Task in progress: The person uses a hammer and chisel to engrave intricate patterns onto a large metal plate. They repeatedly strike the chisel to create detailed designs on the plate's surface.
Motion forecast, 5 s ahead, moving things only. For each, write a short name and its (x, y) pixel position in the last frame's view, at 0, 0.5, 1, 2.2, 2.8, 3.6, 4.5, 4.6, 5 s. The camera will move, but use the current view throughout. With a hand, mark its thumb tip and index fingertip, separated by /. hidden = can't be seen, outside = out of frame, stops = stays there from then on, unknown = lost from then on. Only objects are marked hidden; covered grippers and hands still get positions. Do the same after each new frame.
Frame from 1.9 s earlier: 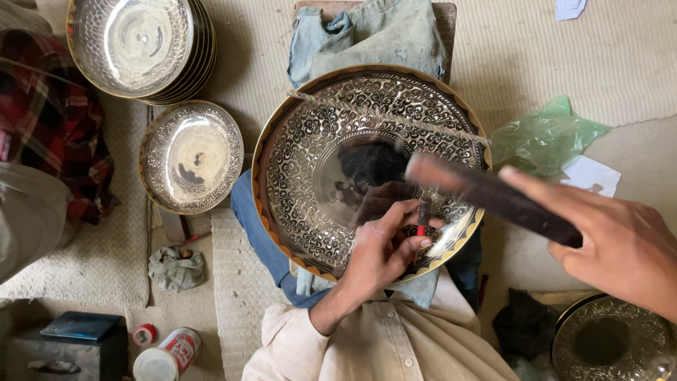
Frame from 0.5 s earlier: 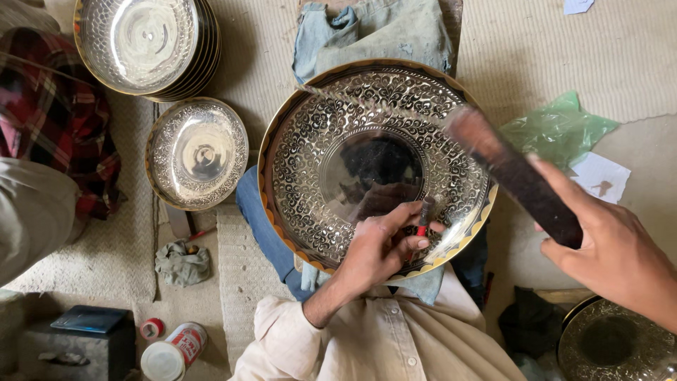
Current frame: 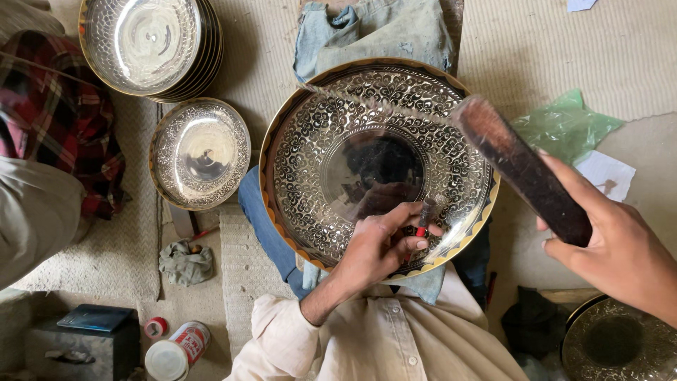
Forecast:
dark wooden mallet stick: (521, 171) (504, 181) (503, 183) (481, 220) (505, 188) (481, 214) (500, 202) (474, 227) (471, 224)
small chisel with red band: (425, 220) (418, 220) (420, 221) (416, 226) (416, 226) (415, 229) stops
left hand: (424, 240)/(430, 207) (414, 240)/(417, 203) (413, 240)/(422, 203) (405, 241)/(422, 210) (402, 244)/(421, 211) stops
right hand: (540, 240)/(536, 144) (541, 243)/(522, 155) (535, 251)/(529, 163) (555, 270)/(497, 202) (532, 251)/(533, 165) (517, 267)/(503, 192) (513, 270)/(520, 188) (512, 282)/(496, 203) (509, 279)/(493, 205)

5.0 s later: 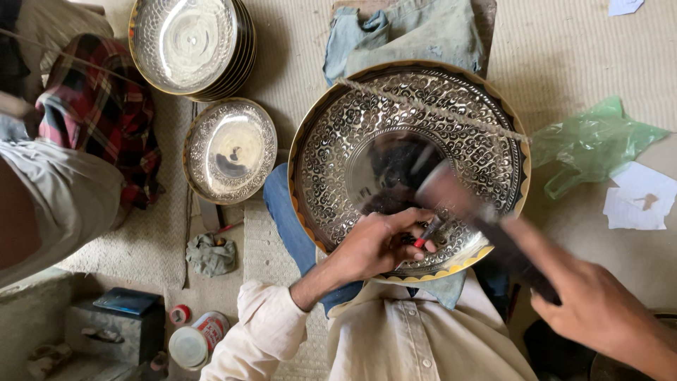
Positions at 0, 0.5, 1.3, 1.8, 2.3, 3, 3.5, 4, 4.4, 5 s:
dark wooden mallet stick: (491, 233) (486, 245) (507, 224) (524, 216) (523, 218) (512, 227) (507, 227) (494, 238) (506, 238) (465, 261)
small chisel with red band: (426, 235) (424, 237) (420, 236) (420, 234) (418, 233) (417, 235) stops
left hand: (415, 251)/(438, 215) (411, 251)/(435, 219) (409, 253)/(431, 221) (406, 250)/(431, 221) (406, 250)/(429, 223) (406, 254)/(428, 222) (405, 255)/(424, 222) (403, 255)/(424, 224) (401, 253)/(425, 222) (398, 256)/(416, 240)
right hand: (531, 292)/(515, 214) (531, 300)/(507, 222) (523, 291)/(528, 211) (529, 288)/(550, 203) (516, 290)/(536, 214) (506, 301)/(526, 219) (492, 301)/(520, 224) (494, 311)/(516, 233) (487, 306)/(522, 233) (480, 321)/(488, 250)

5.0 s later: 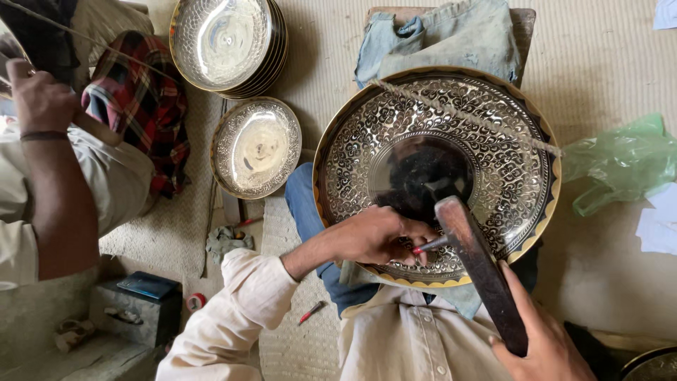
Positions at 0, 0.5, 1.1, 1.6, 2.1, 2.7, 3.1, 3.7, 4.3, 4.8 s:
dark wooden mallet stick: (482, 275) (479, 274) (522, 259) (519, 259) (524, 265) (479, 279) (506, 265) (474, 273) (560, 273) (620, 251)
small chisel with red band: (429, 246) (423, 241) (422, 240) (423, 240) (422, 241) (419, 238) (418, 238) (415, 236) (414, 199) (431, 205)
left hand: (413, 263)/(433, 249) (410, 257)/(430, 248) (410, 255)/(439, 226) (409, 258)/(440, 228) (408, 258)/(444, 231) (407, 253)/(441, 229) (401, 255)/(436, 230) (404, 253)/(435, 230) (411, 217)/(428, 190) (430, 221)/(436, 186)
right hand: (495, 339)/(508, 266) (492, 339)/(505, 266) (492, 323)/(536, 255) (495, 329)/(543, 263) (493, 331)/(546, 265) (486, 345)/(505, 276) (492, 332)/(523, 266) (477, 337)/(498, 266) (508, 309)/(550, 283) (538, 275)/(576, 268)

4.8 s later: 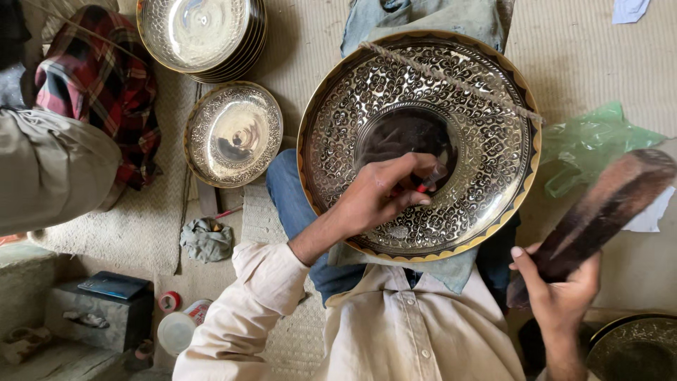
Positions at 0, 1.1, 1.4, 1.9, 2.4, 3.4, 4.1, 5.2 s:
dark wooden mallet stick: (592, 225) (511, 198) (552, 183) (511, 195) (553, 176) (558, 179) (508, 203) (554, 198)
left hand: (427, 200)/(435, 164) (428, 200)/(440, 165) (419, 197)/(447, 162) (418, 199)/(436, 168) (414, 197)/(439, 171) (413, 197)/(435, 171) (412, 204)/(437, 177) (406, 203)/(436, 183)
right hand: (520, 252)/(554, 244) (554, 249)/(541, 186) (548, 238)/(586, 163) (565, 241)/(542, 177) (550, 232)/(589, 162) (558, 225)/(593, 156) (546, 242)/(547, 178) (524, 249)/(571, 184)

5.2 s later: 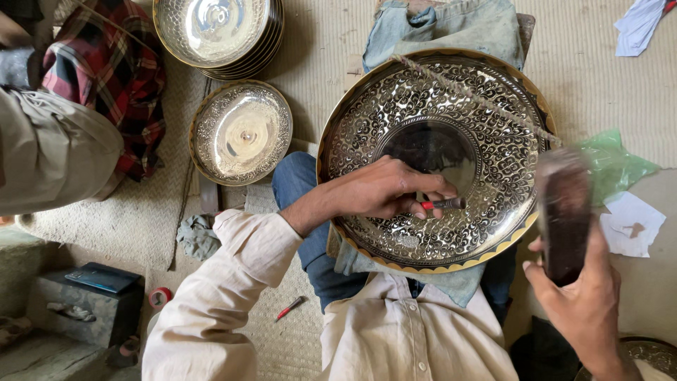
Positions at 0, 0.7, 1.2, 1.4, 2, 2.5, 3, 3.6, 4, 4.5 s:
dark wooden mallet stick: (564, 217) (506, 233) (548, 253) (534, 254) (519, 259) (541, 254) (503, 248) (495, 248) (505, 249) (515, 252)
left hand: (424, 212)/(459, 195) (420, 213)/(457, 198) (412, 213)/(459, 204) (419, 219)/(459, 204) (418, 218)/(462, 205) (416, 223)/(456, 211) (417, 222)/(453, 212) (415, 219)/(452, 211) stops
right hand: (532, 264)/(581, 205) (539, 270)/(543, 222) (513, 279)/(569, 233) (509, 281)/(565, 237) (511, 284)/(558, 243) (513, 282)/(562, 245) (517, 286)/(541, 248) (513, 288)/(528, 246) (514, 288)/(543, 243) (513, 286)/(554, 247)

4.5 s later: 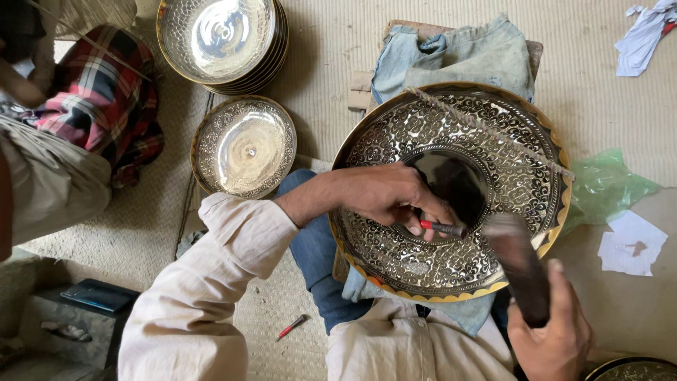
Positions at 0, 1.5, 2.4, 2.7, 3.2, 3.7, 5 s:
dark wooden mallet stick: (518, 269) (551, 268) (515, 317) (536, 363) stops
small chisel with red band: (441, 228) (441, 222) (346, 127) (318, 185) (279, 197) hidden (338, 130)
large engraved gold-rimmed plate: (450, 192) (450, 192) (447, 208) (446, 204) (440, 197) (455, 195) (443, 210)
twisted rope: (491, 131) (491, 131) (491, 131) (491, 131) (534, 112) (579, 92) (453, 142)
left hand: (420, 235)/(462, 228) (414, 228)/(455, 226) (348, 133)/(334, 136) (323, 180)/(313, 200) (297, 193)/(306, 195) (389, 106)/(399, 92) (358, 137)/(337, 137)
right hand: (516, 302)/(558, 266) (522, 296)/(581, 259) (519, 316)/(523, 289) (587, 262)/(611, 227) (632, 155)/(554, 133) (615, 92)/(602, 88) (531, 231)/(517, 224)

